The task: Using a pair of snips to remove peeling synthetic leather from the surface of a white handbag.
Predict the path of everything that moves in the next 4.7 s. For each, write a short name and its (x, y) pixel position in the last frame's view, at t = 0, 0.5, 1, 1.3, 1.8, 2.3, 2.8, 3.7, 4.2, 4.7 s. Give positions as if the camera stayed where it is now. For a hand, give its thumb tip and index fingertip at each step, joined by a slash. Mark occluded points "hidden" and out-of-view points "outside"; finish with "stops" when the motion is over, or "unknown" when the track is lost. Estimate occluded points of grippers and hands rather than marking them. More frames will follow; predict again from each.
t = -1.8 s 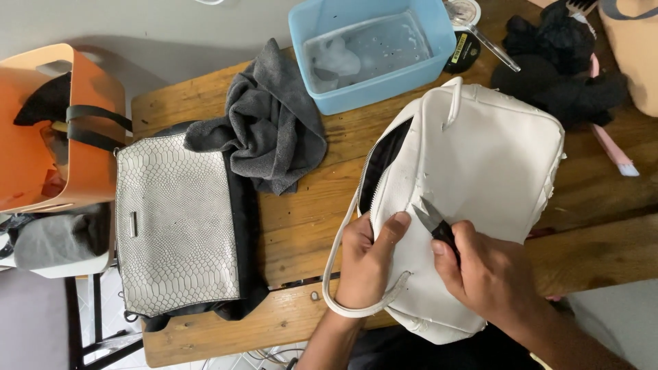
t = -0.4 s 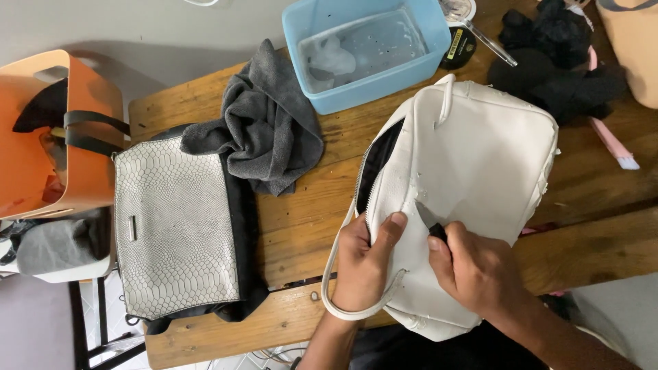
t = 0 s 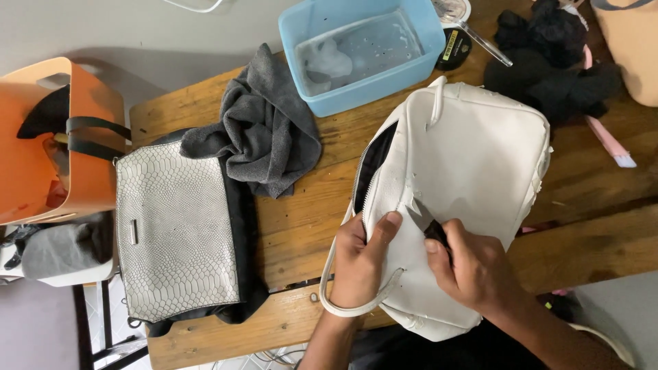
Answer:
white handbag: (450, 203) (450, 204) (448, 205) (457, 207) (475, 206) (485, 213) (483, 214) (493, 222) stops
black thread snips: (430, 225) (430, 225) (457, 210) (459, 207) (458, 200) (457, 202) (464, 207) (467, 229) (451, 231) (468, 225)
left hand: (395, 216)/(373, 245) (396, 216)/(375, 245) (394, 217)/(401, 196) (390, 202)/(400, 190) (396, 202)/(411, 199) (403, 207)/(411, 216) (401, 204)/(414, 203) (426, 198)/(412, 224) (416, 202)/(420, 219) (417, 202)/(413, 227)
right hand: (433, 243)/(445, 245) (432, 243)/(442, 244) (468, 228)/(467, 245) (470, 224)/(483, 221) (469, 208)/(490, 200) (473, 205)/(494, 203) (478, 216)/(496, 209) (471, 252)/(486, 256) (453, 253)/(474, 258) (474, 245)/(483, 254)

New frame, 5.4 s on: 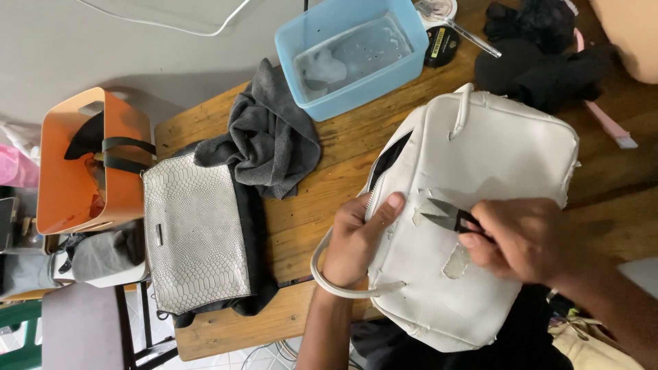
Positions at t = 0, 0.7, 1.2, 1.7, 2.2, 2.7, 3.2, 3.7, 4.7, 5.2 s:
white handbag: (468, 216) (453, 230) (428, 206) (400, 181) (389, 173) (383, 178) (382, 180) (382, 184) stops
black thread snips: (455, 218) (445, 183) (434, 143) (441, 149) (438, 151) (447, 143) (440, 156) (460, 154) stops
left hand: (400, 196)/(383, 229) (405, 169)/(365, 199) (394, 147)/(391, 165) (391, 119)/(360, 146) (393, 125)/(358, 143) (386, 129)/(353, 145) (390, 132)/(355, 146) (389, 133)/(362, 153) (395, 138)/(363, 156) (394, 137)/(362, 153)
right hand: (465, 234)/(484, 234) (460, 191)/(483, 175) (448, 147)/(482, 136) (456, 154)/(479, 126) (448, 160)/(474, 122) (463, 153)/(481, 116) (455, 162)/(476, 123) (476, 165)/(500, 121) (476, 167)/(498, 132) (474, 170)/(499, 130)

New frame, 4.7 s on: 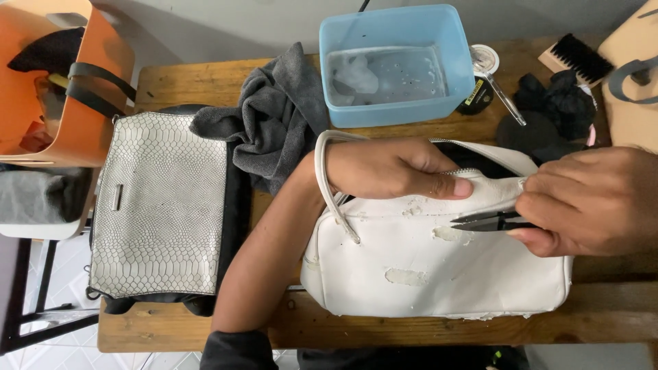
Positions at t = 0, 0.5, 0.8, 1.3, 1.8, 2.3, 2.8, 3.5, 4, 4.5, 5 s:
white handbag: (437, 236) (437, 237) (437, 237) (436, 236) (430, 235) (441, 241) (436, 240) (444, 258) stops
black thread snips: (498, 221) (495, 222) (487, 220) (476, 222) (493, 227) (456, 259) (478, 223) (458, 252) (454, 240) (455, 252) (451, 247)
left hand: (468, 192)/(416, 195) (467, 190)/(416, 191) (467, 192)/(414, 189) (468, 191)/(414, 188) (464, 184)/(415, 192) (468, 184)/(419, 197) (463, 176)/(420, 194) (465, 165)/(418, 181) (462, 164)/(416, 180) (464, 168)/(419, 185) (460, 163)/(417, 179)
right hand: (516, 238)/(541, 209) (514, 240)/(542, 207) (505, 236)/(537, 207) (491, 237)/(524, 206) (507, 255)/(555, 236) (469, 268)/(503, 260) (488, 242)/(536, 241) (458, 269)/(477, 284) (459, 254)/(471, 269) (454, 269)/(470, 288) (451, 263)/(465, 281)

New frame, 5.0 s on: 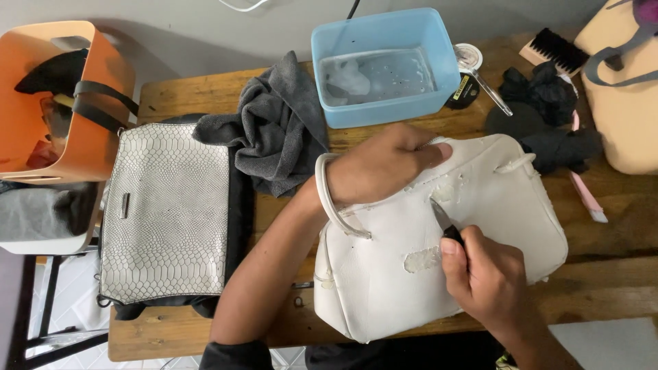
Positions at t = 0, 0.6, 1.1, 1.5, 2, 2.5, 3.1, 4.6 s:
white handbag: (440, 234) (440, 233) (429, 227) stops
black thread snips: (449, 230) (447, 230) (495, 216) (483, 210) (478, 210) (488, 216) (476, 209) (471, 215)
left hand: (450, 146)/(411, 163) (450, 145)/(409, 163) (461, 158)/(413, 172) (463, 173)/(419, 191) (464, 177)/(417, 188) (462, 171)/(418, 189) (467, 183)/(423, 195) (467, 182)/(425, 196)
right hand: (450, 245)/(465, 263) (445, 243)/(460, 261) (498, 234)/(522, 228) (497, 230)/(533, 203) (490, 223)/(523, 200) (502, 233)/(536, 207) (498, 225)/(521, 185) (490, 230)/(519, 192)

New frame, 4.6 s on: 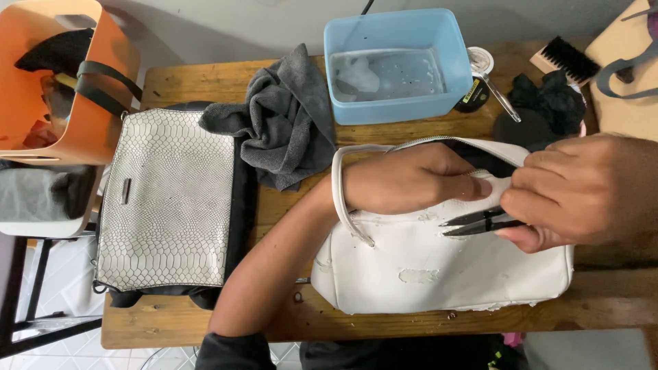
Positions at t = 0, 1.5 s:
left hand: (488, 188)/(443, 200) (478, 172)/(429, 180)
right hand: (505, 237)/(536, 201) (486, 242)/(503, 233)

